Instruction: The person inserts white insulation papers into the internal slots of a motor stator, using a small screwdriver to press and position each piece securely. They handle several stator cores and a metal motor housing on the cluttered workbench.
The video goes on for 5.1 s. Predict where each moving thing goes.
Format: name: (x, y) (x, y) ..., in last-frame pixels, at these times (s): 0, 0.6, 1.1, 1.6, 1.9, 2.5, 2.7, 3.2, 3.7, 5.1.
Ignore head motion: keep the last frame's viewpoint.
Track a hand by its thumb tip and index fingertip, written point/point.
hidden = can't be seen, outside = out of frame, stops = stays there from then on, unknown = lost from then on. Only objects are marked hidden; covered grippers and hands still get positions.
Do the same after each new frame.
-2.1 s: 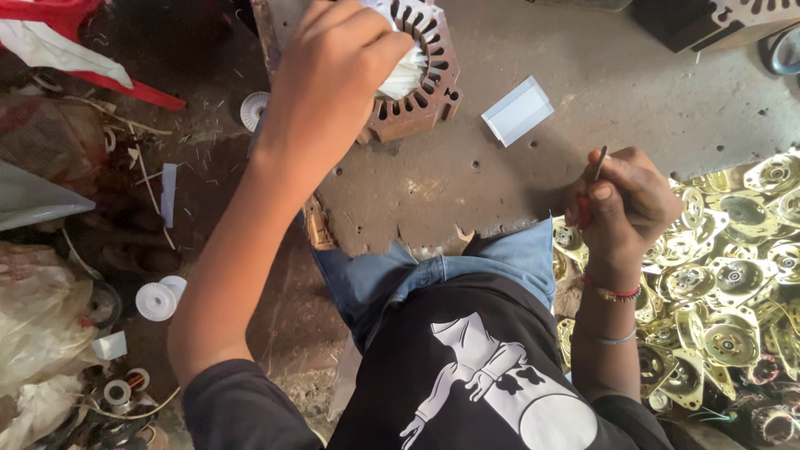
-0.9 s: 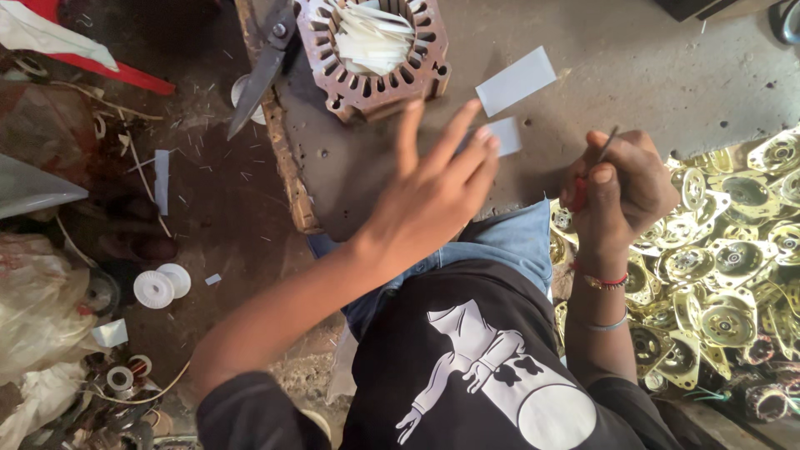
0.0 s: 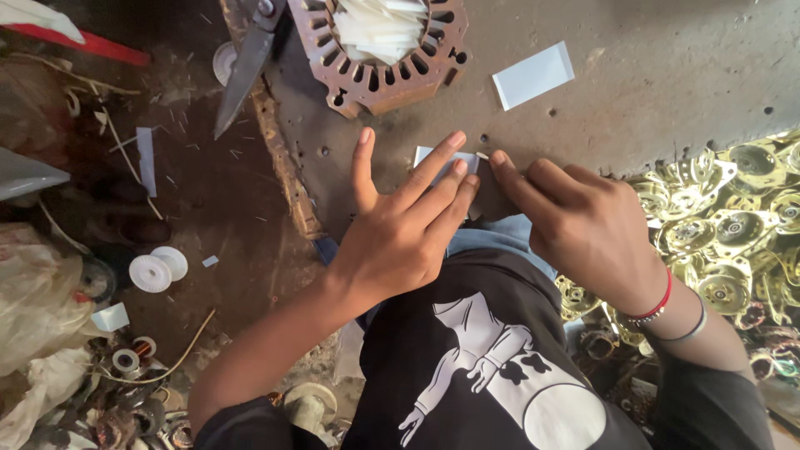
red-handled screwdriver: (488, 159) (483, 200) (482, 203) (513, 151) (508, 168) (498, 183) (493, 186) (491, 174) (489, 197) (588, 157)
white insulation paper: (446, 164) (442, 186) (443, 187) (458, 159) (454, 182) (456, 182) (456, 179) (448, 179) (449, 179) hidden
left hand: (458, 208)/(467, 179) (472, 230)/(476, 171) (455, 250)/(464, 213) (455, 200)/(466, 181) (450, 209)/(465, 195) (468, 230)/(482, 192) (465, 227)/(476, 187) (471, 216)/(478, 176) (464, 217)/(474, 184) (387, 54)/(425, 15)
right hand: (549, 207)/(494, 158) (538, 213)/(496, 197) (554, 228)/(488, 202) (579, 195)/(523, 150) (571, 208)/(519, 167) (563, 222)/(508, 180) (561, 222)/(505, 182) (541, 208)/(508, 184) (553, 219)/(499, 189) (590, 165)/(587, 138)

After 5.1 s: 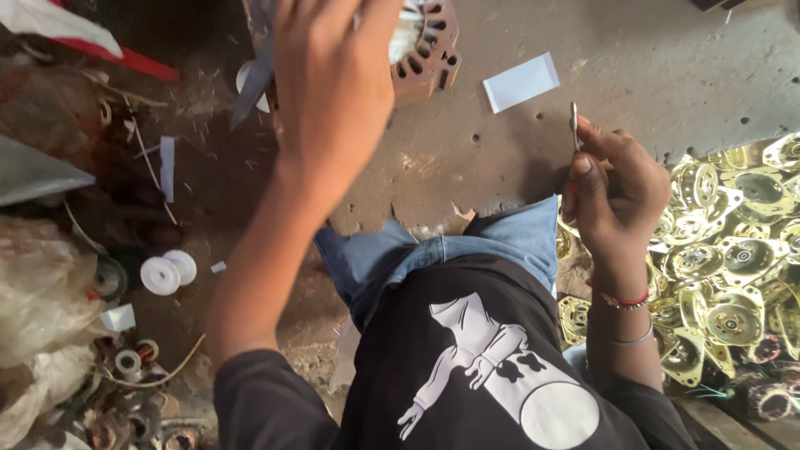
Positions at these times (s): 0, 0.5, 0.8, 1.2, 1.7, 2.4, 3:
red-handled screwdriver: (576, 145) (572, 140) (490, 165) (476, 167) (475, 170) (501, 221) (485, 165)
white insulation paper: (521, 82) (458, 150) (436, 167) (435, 165) (434, 158) (443, 149) (448, 166)
left hand: (385, 38)/(419, 1) (474, 187)/(478, 133) (473, 226)/(466, 170) (455, 201)/(460, 172) (452, 199)/(458, 159) (436, 187)/(448, 157) (451, 210)/(462, 182)
right hand: (578, 152)/(575, 127) (574, 157)/(571, 135) (535, 187)/(506, 160) (535, 198)/(486, 164) (518, 190)/(488, 167) (542, 241)/(513, 215) (548, 207)/(499, 165)

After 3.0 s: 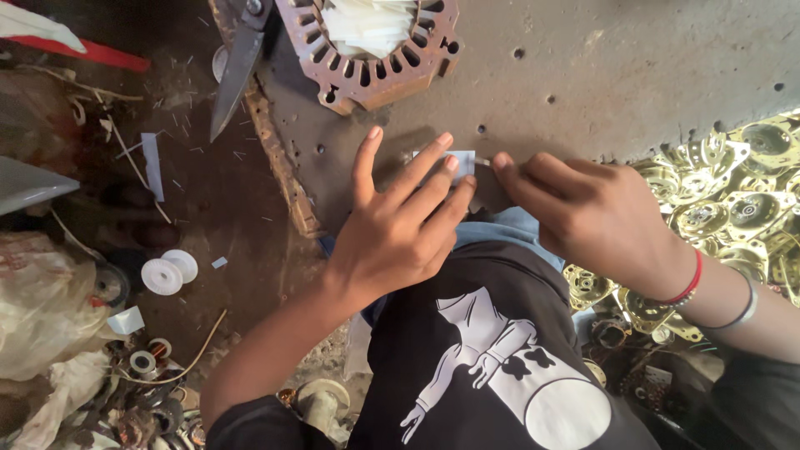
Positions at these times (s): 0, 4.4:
red-handled screwdriver: (484, 161) (475, 178)
left hand: (451, 214)/(460, 183) (441, 159)/(449, 150)
right hand: (555, 202)/(499, 162) (575, 5)/outside

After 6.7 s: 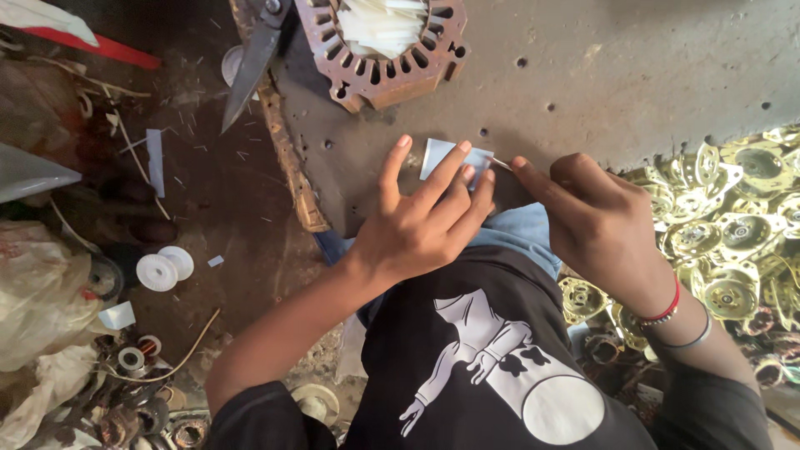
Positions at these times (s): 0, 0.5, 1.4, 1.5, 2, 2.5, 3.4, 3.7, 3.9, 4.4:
red-handled screwdriver: (504, 164) (499, 169) (499, 153) (496, 158) (490, 143) (485, 177) (486, 180) (518, 192) (541, 201) (513, 147)
white insulation paper: (456, 164) (456, 160) (453, 163) (452, 161) (448, 152) (445, 161) (452, 154) (463, 146) (465, 149) (470, 154)
left hand: (477, 197)/(483, 177) (476, 205)/(477, 174) (477, 206)/(483, 179) (470, 205)/(478, 176) (467, 199)/(475, 152) (468, 201)/(475, 151) (471, 192)/(479, 146) (467, 185)/(474, 167) (458, 183)/(463, 151) (471, 199)/(488, 176)
right hand: (559, 206)/(515, 164) (560, 204)/(509, 158) (555, 191)/(510, 150) (547, 192)/(508, 155) (549, 179)/(505, 142) (549, 181)/(500, 168) (549, 182)/(505, 171) (546, 221)/(509, 215) (589, 227)/(553, 204) (571, 193)/(526, 150)

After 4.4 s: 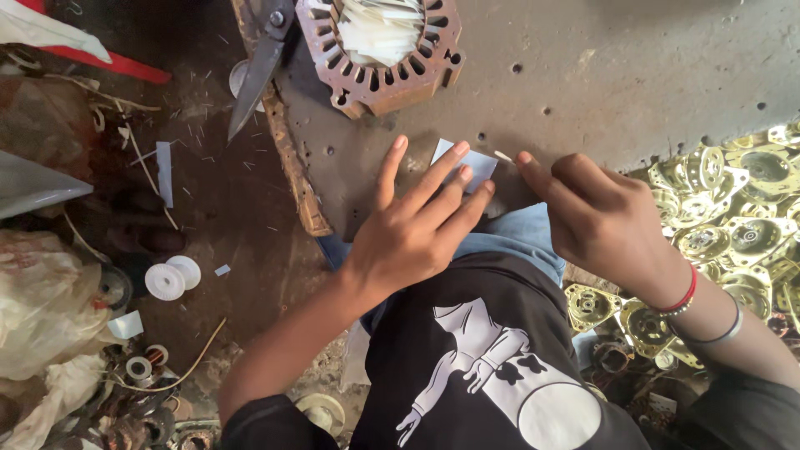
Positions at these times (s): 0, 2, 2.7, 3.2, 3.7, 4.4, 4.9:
red-handled screwdriver: (506, 157) (605, 141) (548, 183) (505, 215) (507, 208) (505, 219) (503, 235)
rusty brown stator core: hidden outside outside outside outside (605, 18) (630, 16)
small bunch of insulation papers: hidden hidden hidden hidden hidden (565, 33) (608, 43)
left hand: (465, 210)/(481, 186) outside (516, 209)/(523, 181) (475, 188)/(474, 177) (488, 185)/(486, 176) (506, 196)/(499, 165) (515, 218)/(513, 203)
right hand: (564, 202)/(518, 161) (616, 145)/(603, 122) (525, 203)/(527, 193) outside unknown

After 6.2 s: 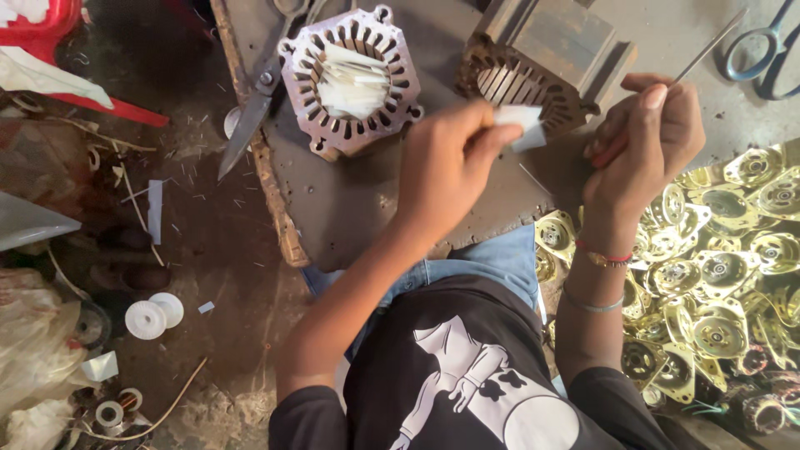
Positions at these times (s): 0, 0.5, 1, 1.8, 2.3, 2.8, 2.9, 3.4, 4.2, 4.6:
red-handled screwdriver: (664, 90) (664, 110) (551, 189) (404, 210) (424, 224) (424, 230) (423, 227) (413, 215) (639, 129) (639, 111)
rusty brown stator core: (546, 65) (546, 65) (546, 65) (556, 66) (482, 54) (348, 61) (346, 70) (343, 67) (351, 57) (351, 57)
small bunch of insulation papers: (520, 126) (484, 141) (482, 133) (472, 157) (472, 157) (472, 157) (472, 157) (472, 157) (514, 155) (489, 136)
left hand: (512, 126)/(489, 138) (472, 177)/(486, 145) (495, 215)/(492, 152) (356, 178)/(386, 178) (388, 204)/(410, 199) (396, 222)/(416, 211) (395, 219)/(415, 210) (386, 205)/(408, 198) (494, 207)/(511, 164) (502, 183)/(510, 151)
right hand: (663, 86)/(625, 96) (669, 117)/(619, 110) (556, 196)/(548, 176) (622, 116)/(611, 38) (451, 138)/(516, 77) (349, 149)/(367, 54) (385, 142)/(377, 42) (413, 102)/(375, 54) (605, 146)/(586, 142) (619, 117)/(604, 115)

